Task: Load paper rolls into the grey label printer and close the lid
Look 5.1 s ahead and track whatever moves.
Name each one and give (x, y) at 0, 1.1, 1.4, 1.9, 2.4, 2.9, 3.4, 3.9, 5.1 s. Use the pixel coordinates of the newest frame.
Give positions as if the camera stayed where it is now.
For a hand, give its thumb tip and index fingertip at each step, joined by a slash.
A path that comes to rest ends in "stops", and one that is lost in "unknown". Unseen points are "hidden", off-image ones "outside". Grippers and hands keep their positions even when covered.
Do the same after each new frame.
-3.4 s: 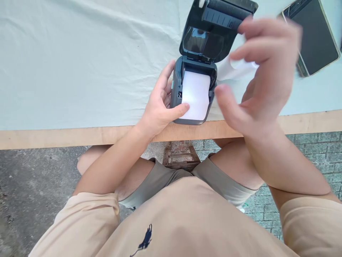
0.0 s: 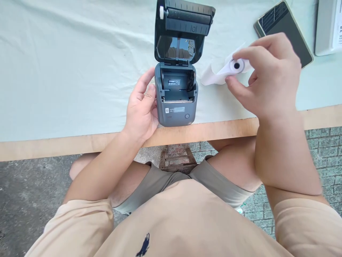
grey label printer: (176, 82) (177, 83) (176, 83) (177, 83) (177, 84) (176, 85) (178, 89) (178, 96) (179, 83)
thick white paper roll with small core: (230, 69) (236, 66) (203, 109) (184, 86) (181, 91) (177, 93) (180, 92) (181, 114) (180, 88)
left hand: (153, 81)/(156, 69) (154, 80)/(156, 69) (153, 80)/(156, 69) (153, 79)/(156, 69) (154, 82)/(157, 70) (175, 110)/(159, 69) (175, 107)/(158, 69) (164, 101)/(158, 72) (159, 81)/(156, 66)
right hand: (226, 80)/(231, 60) (227, 82)/(236, 40) (204, 120)/(207, 70) (186, 93)/(170, 81) (183, 92)/(168, 80) (179, 109)/(179, 108) (216, 64)/(201, 20) (178, 99)/(180, 68) (209, 65)/(204, 75)

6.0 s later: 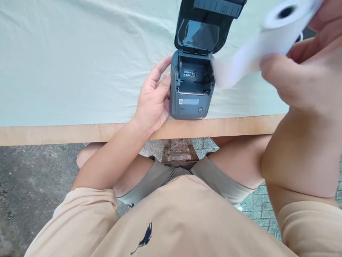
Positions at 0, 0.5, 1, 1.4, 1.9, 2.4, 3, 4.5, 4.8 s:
grey label printer: (193, 74) (193, 72) (192, 71) (193, 70) (193, 71) (193, 71) (191, 72) (195, 75) (194, 83)
thick white paper roll with small core: (227, 68) (253, 61) (318, 13) (284, 27) stops
thin white paper roll with wide black core: (299, 37) (299, 37) (299, 37) (299, 37) (256, 75) (305, 40) (198, 72) (195, 84) (194, 105)
left hand: (169, 69)/(173, 57) (170, 66)/(176, 56) (169, 67)/(173, 56) (169, 66)/(173, 56) (171, 68)/(174, 54) (171, 68)/(175, 56) (169, 69)/(173, 56) (186, 99)/(174, 57) (185, 104)/(174, 57)

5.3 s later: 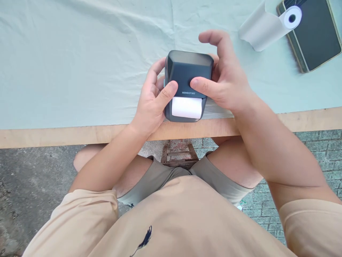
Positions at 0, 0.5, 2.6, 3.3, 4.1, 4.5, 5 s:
grey label printer: (188, 84) (189, 84) (189, 70) stops
thick white paper roll with small core: (278, 28) (278, 28) (278, 28) (278, 28) (283, 101) (193, 71) (187, 80)
thin white paper roll with wide black core: (187, 107) (188, 108) (290, 33) (254, 68) stops
left hand: (174, 88)/(169, 59) (167, 76)/(168, 60) (163, 70)/(168, 56) (164, 66)/(166, 55) (166, 67)/(167, 57) (166, 67)/(166, 58) (171, 76)/(168, 58)
right hand: (187, 86)/(198, 43) (190, 84)/(192, 56) (275, 48)/(285, 34) (295, 39)/(313, 23) (226, 114)/(212, 86) (192, 80)/(179, 64) (185, 101)/(190, 100)

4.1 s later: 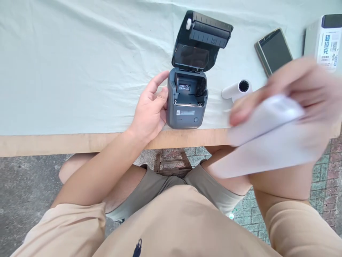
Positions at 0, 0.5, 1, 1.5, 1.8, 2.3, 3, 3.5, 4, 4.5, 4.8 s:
grey label printer: (188, 87) (187, 86) (187, 87) (188, 86) (187, 97) (187, 99) (187, 89) (186, 86) (185, 88) (187, 86) (188, 86)
thick white paper roll with small core: (267, 120) (192, 87) (187, 95) (189, 95) (188, 115) (187, 115) (189, 92) (186, 98) (218, 82) (251, 65) (251, 65)
left hand: (168, 83)/(168, 74) (169, 82)/(168, 74) (174, 91)/(170, 75) (185, 112)/(170, 73) (184, 114)/(169, 73) (171, 87)/(169, 74) (165, 83)/(167, 72) (165, 82)/(166, 73) (168, 81)/(168, 71) stops
right hand: (225, 129)/(211, 104) (191, 95)/(181, 81) (185, 114)/(189, 113) unknown

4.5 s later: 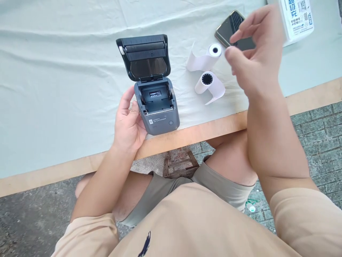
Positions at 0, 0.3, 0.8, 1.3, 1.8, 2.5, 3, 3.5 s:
thin white paper roll with wide black core: (205, 83) (204, 82) (168, 135) (156, 101) (155, 102) (160, 106) stops
left hand: (136, 97)/(135, 87) (136, 96)/(135, 88) (136, 98)/(135, 89) (135, 99)/(136, 90) (135, 103)/(137, 89) (134, 99)/(138, 89) (159, 122)/(141, 85) (156, 119)/(140, 87)
right hand: (226, 59)/(231, 44) (209, 89)/(202, 78) (174, 140)/(162, 123) (165, 103)/(161, 98) (165, 105)/(161, 98) (163, 102)/(158, 99) (164, 104)/(160, 100) (168, 76)/(163, 45)

